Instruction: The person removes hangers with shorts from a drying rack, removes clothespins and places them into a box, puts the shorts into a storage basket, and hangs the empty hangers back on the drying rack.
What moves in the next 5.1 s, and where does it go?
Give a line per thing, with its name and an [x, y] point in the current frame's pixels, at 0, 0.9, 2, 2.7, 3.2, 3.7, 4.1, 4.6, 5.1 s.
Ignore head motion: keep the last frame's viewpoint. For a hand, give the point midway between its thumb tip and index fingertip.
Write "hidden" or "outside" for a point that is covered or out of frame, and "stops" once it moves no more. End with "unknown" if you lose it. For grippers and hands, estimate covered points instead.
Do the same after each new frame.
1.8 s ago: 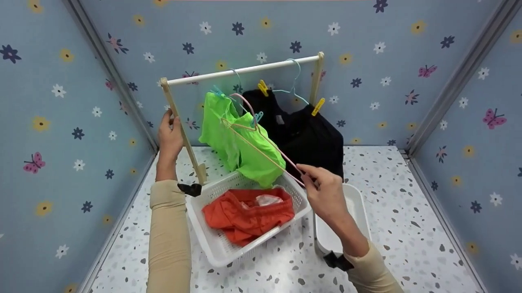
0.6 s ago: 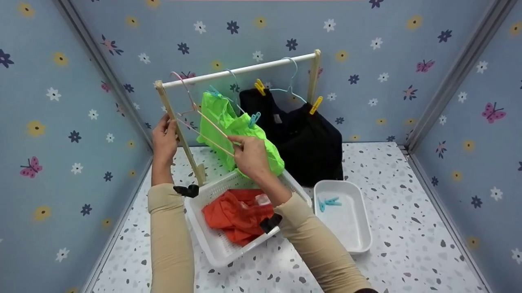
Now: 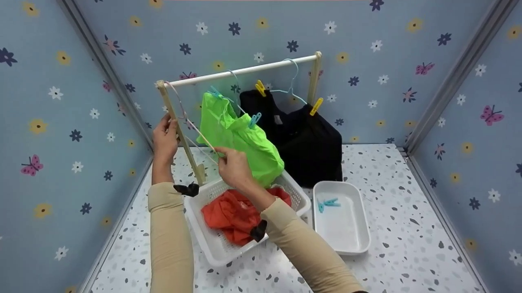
neon green shorts: [241, 140] [241, 140] [236, 140] [237, 143] [248, 147] [260, 149] [267, 154] [270, 161] [271, 167]
lavender-blue wire hanger: [239, 107] [239, 107] [239, 108] [239, 108] [243, 105] [251, 102] [253, 110] [263, 120] [269, 130]
teal clothespin: [254, 120] [254, 120] [254, 120] [254, 121] [264, 115] [274, 112] [282, 120] [295, 129] [305, 136]
teal clothespin: [215, 93] [215, 93] [215, 93] [217, 96] [220, 98] [224, 96] [224, 105] [230, 115] [229, 126]
left hand: [168, 112] [168, 112] [168, 113] [168, 113] [168, 113] [168, 114] [168, 113] [169, 114] [178, 134]
right hand: [211, 150] [215, 176] [253, 138] [254, 137] [267, 132] [279, 130] [287, 138] [300, 147] [310, 152]

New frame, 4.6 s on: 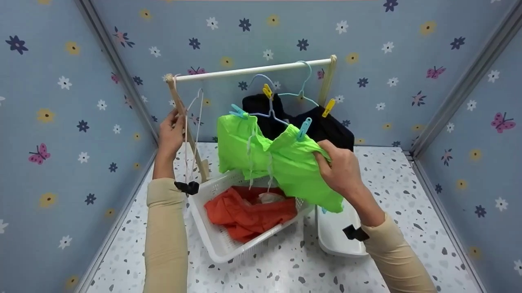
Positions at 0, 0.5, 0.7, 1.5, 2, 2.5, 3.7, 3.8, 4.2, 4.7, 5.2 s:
neon green shorts: [277, 160] [278, 166] [274, 167] [255, 187] [244, 194] [236, 195] [245, 210] stops
lavender-blue wire hanger: [272, 118] [277, 129] [276, 134] [263, 152] [249, 155] [243, 156] [265, 184] stops
teal clothespin: [304, 129] [313, 136] [314, 141] [300, 151] [280, 152] [268, 152] [286, 188] [288, 188] [287, 191] [295, 188] [302, 186]
teal clothespin: [238, 112] [237, 123] [234, 130] [214, 154] [203, 159] [198, 167] [228, 186] [229, 188] [230, 191] stops
left hand: [176, 108] [185, 129] [194, 140] [193, 160] [178, 171] [171, 178] [201, 193] [203, 195] [204, 197] stops
right hand: [307, 147] [318, 152] [319, 157] [304, 161] [285, 165] [281, 153] [283, 179] [284, 181] [286, 184] [294, 181] [304, 178]

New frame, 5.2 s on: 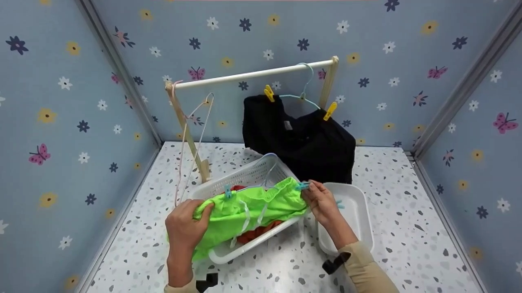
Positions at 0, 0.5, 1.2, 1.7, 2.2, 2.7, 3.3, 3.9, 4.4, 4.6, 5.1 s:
lavender-blue wire hanger: [263, 187] [264, 187] [263, 187] [263, 187] [265, 189] [265, 189] [266, 188] [273, 189] [280, 189] [283, 190] [289, 191]
teal clothespin: [303, 186] [315, 186] [328, 184] [332, 186] [332, 195] stops
teal clothespin: [228, 193] [228, 192] [228, 192] [228, 192] [229, 195] [229, 195] [231, 193] [240, 192] [250, 197] [255, 197] [260, 199]
left hand: [204, 201] [204, 200] [204, 201] [204, 201] [205, 205] [205, 205] [205, 203] [213, 203] [220, 207] [224, 207] [229, 207]
right hand: [304, 179] [317, 178] [325, 173] [321, 181] [321, 185] [323, 187] [323, 176] [290, 181] [263, 189] [260, 188] [255, 195]

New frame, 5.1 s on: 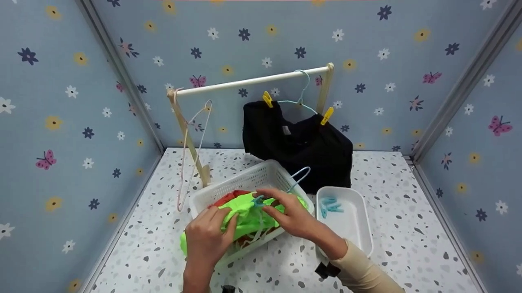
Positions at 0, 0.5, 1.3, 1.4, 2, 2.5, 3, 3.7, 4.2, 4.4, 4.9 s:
teal clothespin: [259, 201] [261, 202] [270, 198] [271, 199] [302, 199] [324, 198] [332, 196] [334, 196] [333, 198] stops
right hand: [253, 198] [255, 197] [270, 189] [272, 190] [301, 192] [319, 191] [325, 189] stops

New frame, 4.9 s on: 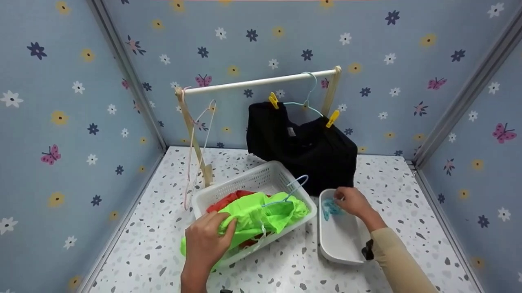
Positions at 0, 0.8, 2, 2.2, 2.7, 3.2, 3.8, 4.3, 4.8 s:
lavender-blue wire hanger: [285, 201] [284, 199] [251, 201] [250, 202] [238, 198] [229, 195] [224, 187] [223, 184] [235, 184]
left hand: [227, 215] [227, 213] [223, 210] [221, 213] [211, 208] [206, 207] [202, 202] [199, 199] [209, 195]
right hand: [328, 194] [293, 199] [264, 195] [258, 196] [267, 187] [289, 177] [297, 174] stops

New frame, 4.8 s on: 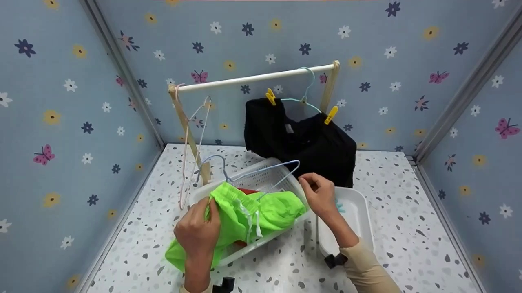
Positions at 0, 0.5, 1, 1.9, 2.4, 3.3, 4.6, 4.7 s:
neon green shorts: [241, 216] [246, 210] [251, 206] [260, 206] [261, 208] [259, 209] [254, 212] [254, 212]
lavender-blue wire hanger: [231, 183] [256, 173] [279, 168] [297, 168] [305, 172] [327, 164] [317, 153] [315, 151]
left hand: [204, 195] [228, 179] [251, 163] [253, 165] [246, 174] [230, 188] [189, 142] [172, 135]
right hand: [294, 175] [302, 166] [315, 174] [334, 182] [341, 185] [361, 187] [351, 187] [348, 186]

